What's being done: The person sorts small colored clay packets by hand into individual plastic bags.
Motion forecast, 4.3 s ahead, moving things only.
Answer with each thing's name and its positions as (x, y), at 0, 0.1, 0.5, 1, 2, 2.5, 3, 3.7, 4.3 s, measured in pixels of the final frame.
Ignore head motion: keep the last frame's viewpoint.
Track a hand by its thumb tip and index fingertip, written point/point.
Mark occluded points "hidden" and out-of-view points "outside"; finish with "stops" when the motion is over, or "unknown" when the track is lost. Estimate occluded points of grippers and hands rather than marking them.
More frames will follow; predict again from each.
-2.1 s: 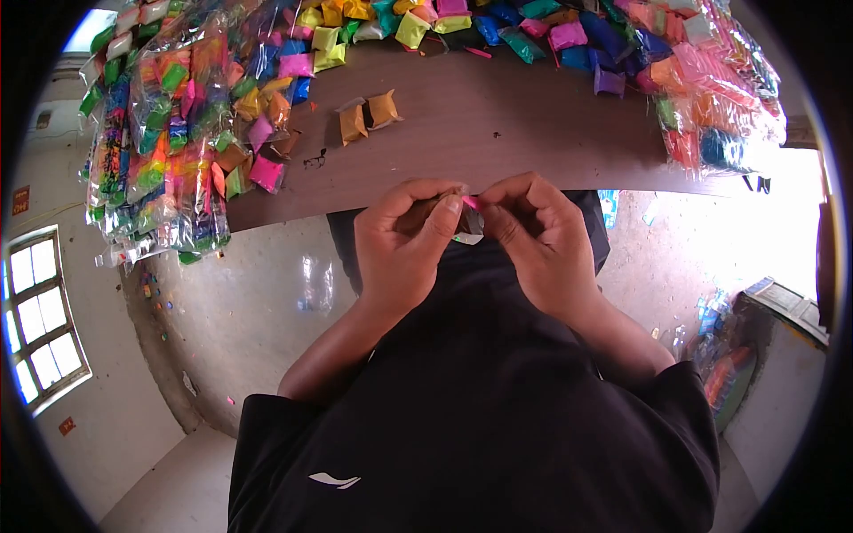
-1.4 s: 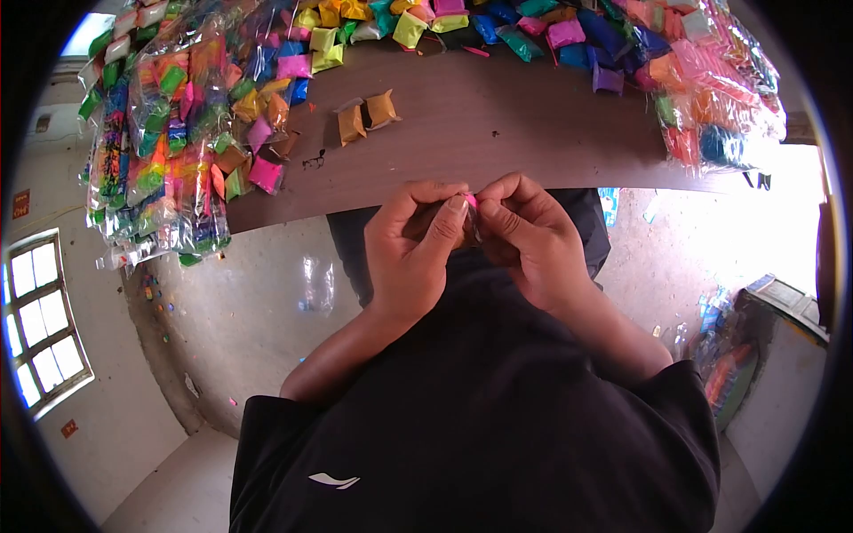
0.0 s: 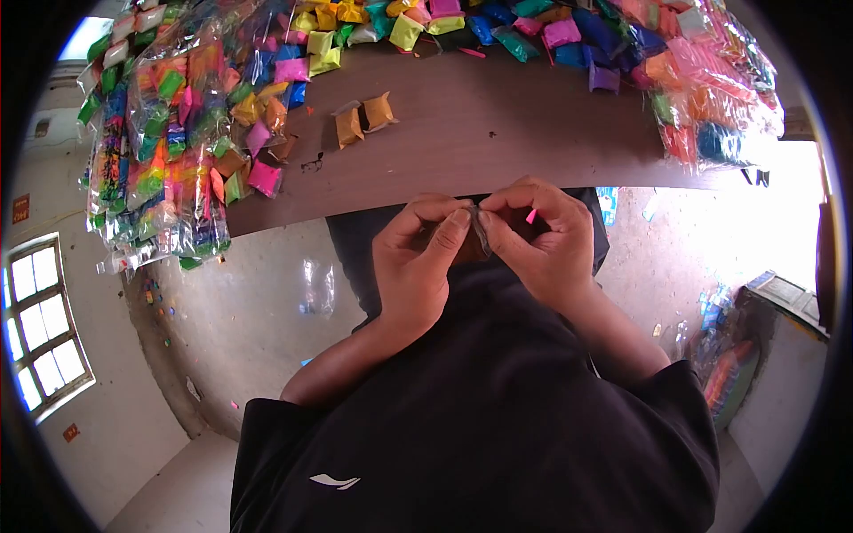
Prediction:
brown clay packet: (472, 240) (471, 240) (475, 243) (480, 240) (466, 229) (452, 216) (435, 205) (404, 190) (397, 221)
pink plastic tool: (532, 215) (534, 215) (534, 208) (539, 209) (556, 207) (570, 201) (590, 190) (644, 197) (440, 200)
left hand: (454, 217)/(463, 209) (459, 220)/(465, 210) (466, 222)/(472, 211) (472, 223)/(479, 212) (450, 199)/(463, 193) (430, 184)/(444, 179) (409, 169)/(423, 165) (384, 164)/(392, 161) (352, 201)/(369, 187)
right hand: (488, 217)/(494, 209) (490, 220)/(494, 213) (489, 223)/(489, 220) (491, 222)/(489, 226) (509, 213)/(512, 218) (522, 205)/(523, 210) (544, 194)/(546, 198) (623, 185)/(626, 167) (431, 208)/(413, 200)

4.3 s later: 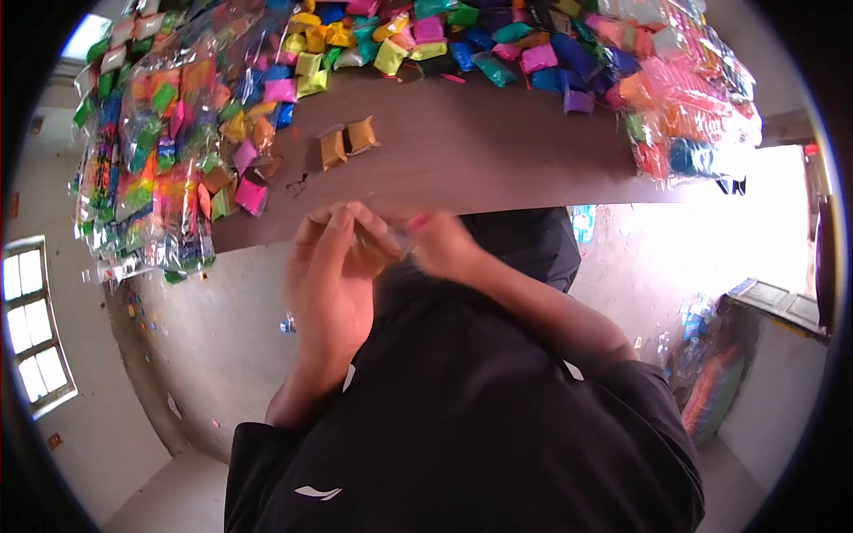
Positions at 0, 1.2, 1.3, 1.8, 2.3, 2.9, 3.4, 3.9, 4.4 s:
brown clay packet: (378, 240) (430, 228) (435, 221) (437, 212) (448, 228) (445, 256) (443, 260) (456, 246) (449, 251)
pink plastic tool: (418, 221) (511, 221) (514, 223) (507, 227) (524, 215) (527, 236) (534, 243) (530, 241) (553, 228)
left hand: (337, 220)/(353, 208) (427, 232)/(422, 222) (426, 222)/(427, 219) (435, 229)/(432, 221) (447, 236)/(443, 225) (426, 221)/(444, 227) (435, 227)/(453, 221) (468, 250)/(458, 233) (451, 244)/(444, 231)
right hand: (410, 228)/(393, 221) (447, 237)/(449, 224) (449, 236)/(452, 225) (455, 233)/(454, 232) (465, 232)/(465, 227) (462, 251)/(456, 221) (471, 246)/(473, 235) (468, 247)/(472, 232) (489, 223)/(485, 221)

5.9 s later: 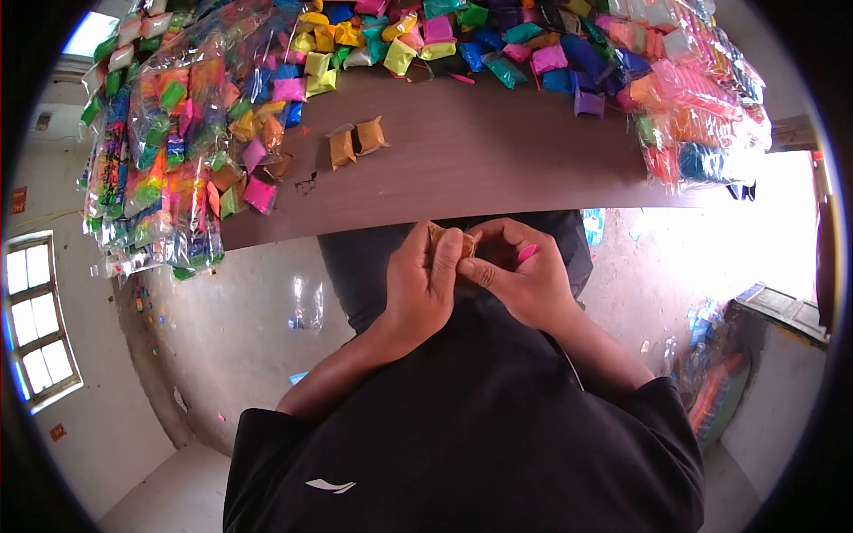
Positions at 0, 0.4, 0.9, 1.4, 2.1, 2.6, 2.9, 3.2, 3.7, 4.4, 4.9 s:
brown clay packet: (464, 245) (464, 241) (472, 235) (459, 272) (447, 276) (456, 247) (456, 249) (457, 236) (461, 245) (463, 251) (470, 256)
pink plastic tool: (526, 252) (526, 249) (544, 242) (534, 263) (535, 282) (540, 258) (544, 240) (549, 251) (543, 262) (554, 265) (550, 282)
left hand: (456, 235)/(456, 247) (445, 230)/(454, 243) (471, 249)/(461, 247) (442, 243)/(451, 244) (449, 221)/(439, 254) (450, 254)/(457, 231) (450, 261)/(465, 229) (455, 254)/(456, 232) (465, 258)/(462, 244) (452, 243)/(462, 248) (465, 250)/(474, 252)
right hand: (465, 263)/(470, 246) (465, 248)/(467, 241) (483, 239)/(480, 227) (483, 280)/(466, 233) (466, 294)/(460, 263) (482, 255)/(478, 229) (480, 247)/(479, 211) (481, 244)/(483, 222) (480, 248)/(479, 231) (491, 258)/(484, 235) (501, 248)/(497, 235)

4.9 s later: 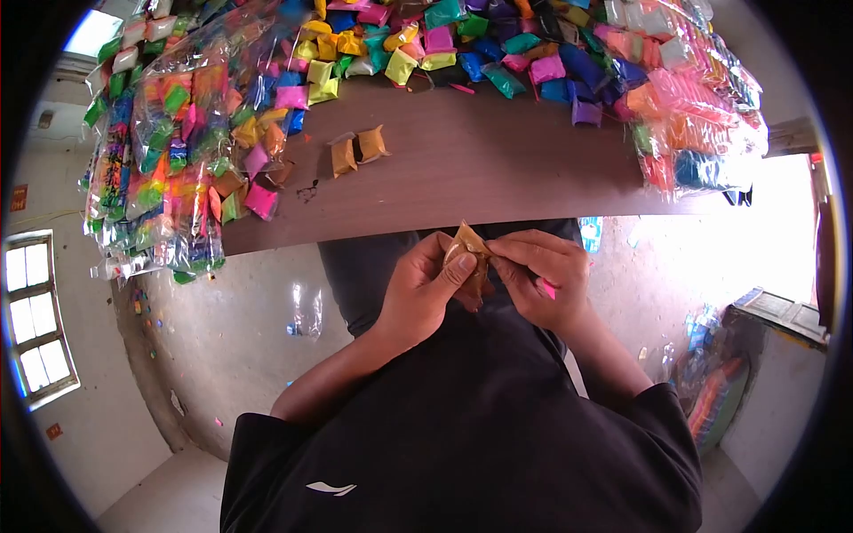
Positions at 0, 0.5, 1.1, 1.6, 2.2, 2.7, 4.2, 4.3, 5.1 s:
brown clay packet: (469, 264) (490, 293) (474, 290) (474, 317) (465, 274) (469, 252) (453, 244) (453, 241) (447, 238)
pink plastic tool: (546, 289) (555, 261) (553, 280) (546, 305) (545, 292) (542, 267) (531, 286) (533, 284) (507, 231)
left hand: (464, 258)/(473, 260) (457, 263)/(467, 253) (456, 295)/(465, 252) (455, 306)/(462, 284) (444, 270)/(450, 259) (456, 272)/(456, 252) (446, 269)/(439, 266) (444, 265)/(436, 263) (456, 256)/(454, 242)
right hand: (499, 256)/(495, 244) (496, 264)/(491, 258) (502, 264)/(487, 254) (488, 292)/(482, 282) (497, 263)/(490, 251) (498, 246)/(490, 231) (480, 265)/(482, 257) (481, 265)/(483, 256) (458, 242)/(459, 232)

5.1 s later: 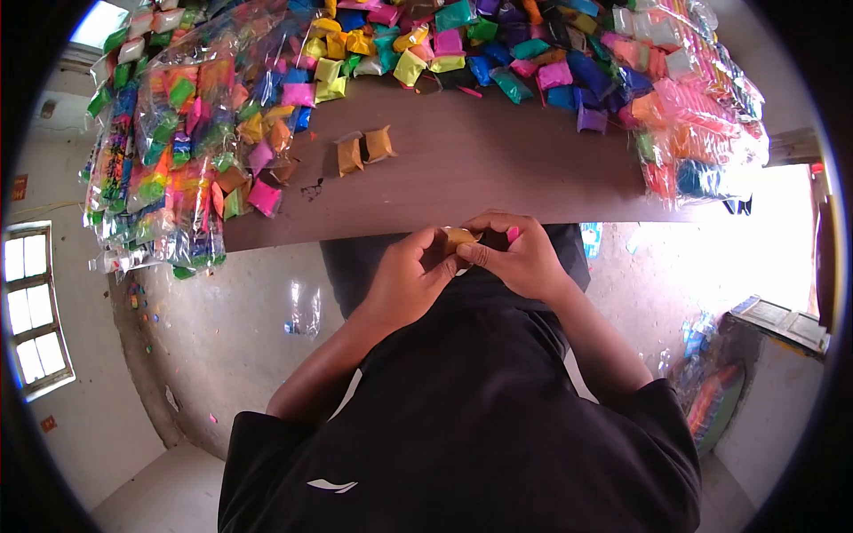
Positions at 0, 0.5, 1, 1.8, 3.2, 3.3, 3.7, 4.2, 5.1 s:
brown clay packet: (458, 240) (453, 230) (427, 145) (392, 148) stops
brown clay packet: hidden hidden hidden hidden (487, 189) (485, 199) (489, 238) (473, 259) (450, 237)
pink plastic tool: (513, 235) (512, 215) (453, 117) (414, 131) (560, 210) (563, 212) (546, 215) (518, 226) (553, 205)
left hand: (462, 258)/(460, 244) (449, 242)/(452, 227) (391, 168)/(376, 133) (394, 170)/(386, 127) (473, 190)/(477, 170) (472, 206)/(471, 182) (478, 259)/(480, 236) (484, 267)/(484, 240) (473, 243)/(463, 248)
right hand: (465, 244)/(465, 234) (460, 224)/(458, 224) (425, 139)/(435, 133) (402, 145)/(411, 133) (505, 202)/(510, 185) (506, 207)/(511, 184) (504, 225)/(488, 204) (494, 225)/(477, 221) (515, 195)/(516, 197)

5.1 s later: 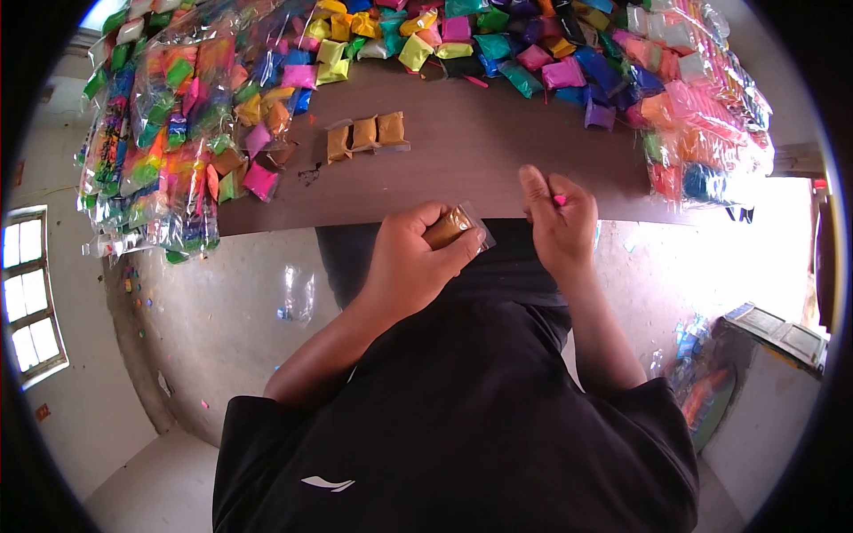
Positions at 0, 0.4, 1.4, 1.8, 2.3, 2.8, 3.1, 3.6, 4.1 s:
brown clay packet: (453, 228) (445, 217) (472, 255) (466, 274) (487, 276) (478, 231) (462, 212) (459, 200) (463, 203)
pink plastic tool: (560, 200) (525, 249) (545, 229) (550, 235) (542, 243) (554, 237) (548, 239) (530, 253) (528, 246)
left hand: (477, 236)/(465, 240) (433, 187)/(450, 192) (465, 288)/(472, 251) (432, 241)/(457, 229) (453, 255)/(457, 239) (444, 244)/(450, 221) (438, 240)/(434, 208) (445, 233)/(436, 213) (447, 232)/(444, 223)
right hand: (521, 187)/(522, 190) (475, 250)/(478, 228) (500, 231)/(486, 224) (494, 244)/(488, 240) (494, 239)/(487, 236) (512, 215)/(509, 210) (498, 217)/(504, 200) (469, 231)/(479, 215) (478, 225)/(485, 221)

